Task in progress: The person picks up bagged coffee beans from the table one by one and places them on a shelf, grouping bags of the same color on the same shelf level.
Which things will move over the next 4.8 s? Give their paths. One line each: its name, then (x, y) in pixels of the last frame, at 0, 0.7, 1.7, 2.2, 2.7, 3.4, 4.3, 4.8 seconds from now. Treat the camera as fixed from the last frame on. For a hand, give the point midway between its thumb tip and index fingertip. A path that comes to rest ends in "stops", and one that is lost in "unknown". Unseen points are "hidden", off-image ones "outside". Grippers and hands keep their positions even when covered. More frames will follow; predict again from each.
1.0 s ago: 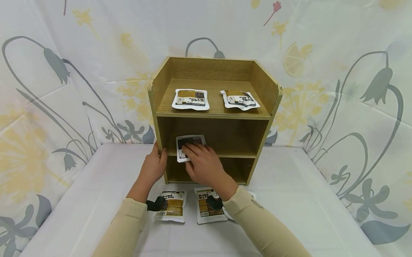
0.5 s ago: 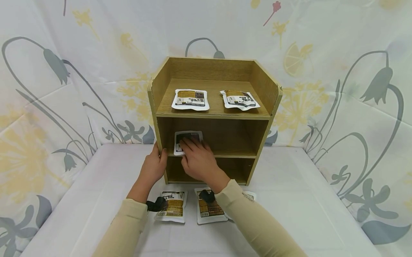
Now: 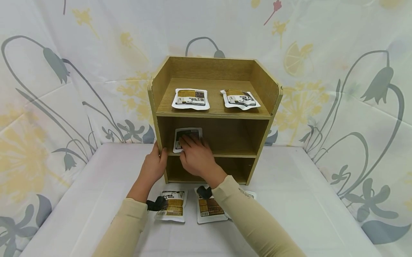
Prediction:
white and purple coffee bag: (248, 198) (248, 198) (248, 198) (248, 198) (248, 198) hidden (241, 206) (243, 205)
right hand: (183, 144) (182, 143) (195, 156) (203, 166) (210, 179) (218, 193) (228, 204) (231, 208)

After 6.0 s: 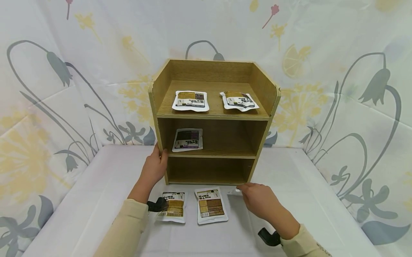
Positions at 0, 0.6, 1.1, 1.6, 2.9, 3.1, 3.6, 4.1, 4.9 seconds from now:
white and purple coffee bag: (242, 193) (240, 184) (235, 175) (234, 164) (232, 152) (233, 150) (232, 146) (233, 143) (234, 143)
right hand: (241, 190) (240, 183) (240, 171) (242, 160) (233, 154) (230, 155) (227, 151) (226, 149) (227, 153)

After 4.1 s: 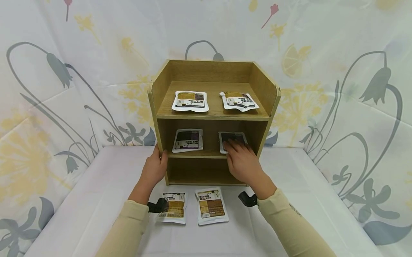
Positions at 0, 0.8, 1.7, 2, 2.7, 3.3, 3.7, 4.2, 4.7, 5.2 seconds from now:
white and yellow-brown coffee bag: (211, 206) (211, 206) (211, 206) (211, 206) (211, 206) (211, 206) (211, 206) (211, 205) (209, 201) (209, 194)
right hand: (226, 149) (227, 153) (221, 169) (216, 179) (208, 198) (209, 209) (209, 211) (209, 210) (211, 202) (213, 192)

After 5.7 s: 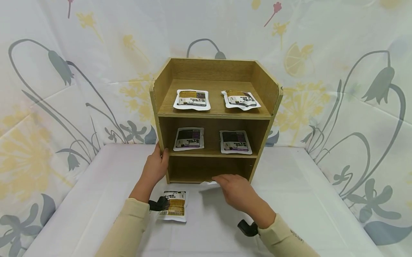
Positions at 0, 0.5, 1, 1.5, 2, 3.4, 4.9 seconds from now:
white and yellow-brown coffee bag: (214, 183) (222, 175) (228, 176) (229, 174) (229, 171) stops
right hand: (220, 182) (226, 175) (230, 175) (228, 177) (228, 175) (225, 176) (192, 195)

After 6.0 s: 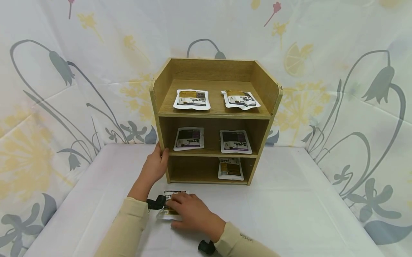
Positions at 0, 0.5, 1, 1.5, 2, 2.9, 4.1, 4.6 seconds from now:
white and yellow coffee bag: (173, 205) (176, 206) (181, 204) (184, 199) (190, 187) (194, 178) (193, 168) (192, 168)
right hand: (171, 213) (177, 209) (183, 208) (188, 200) (192, 186) (196, 179) (192, 173) (192, 172)

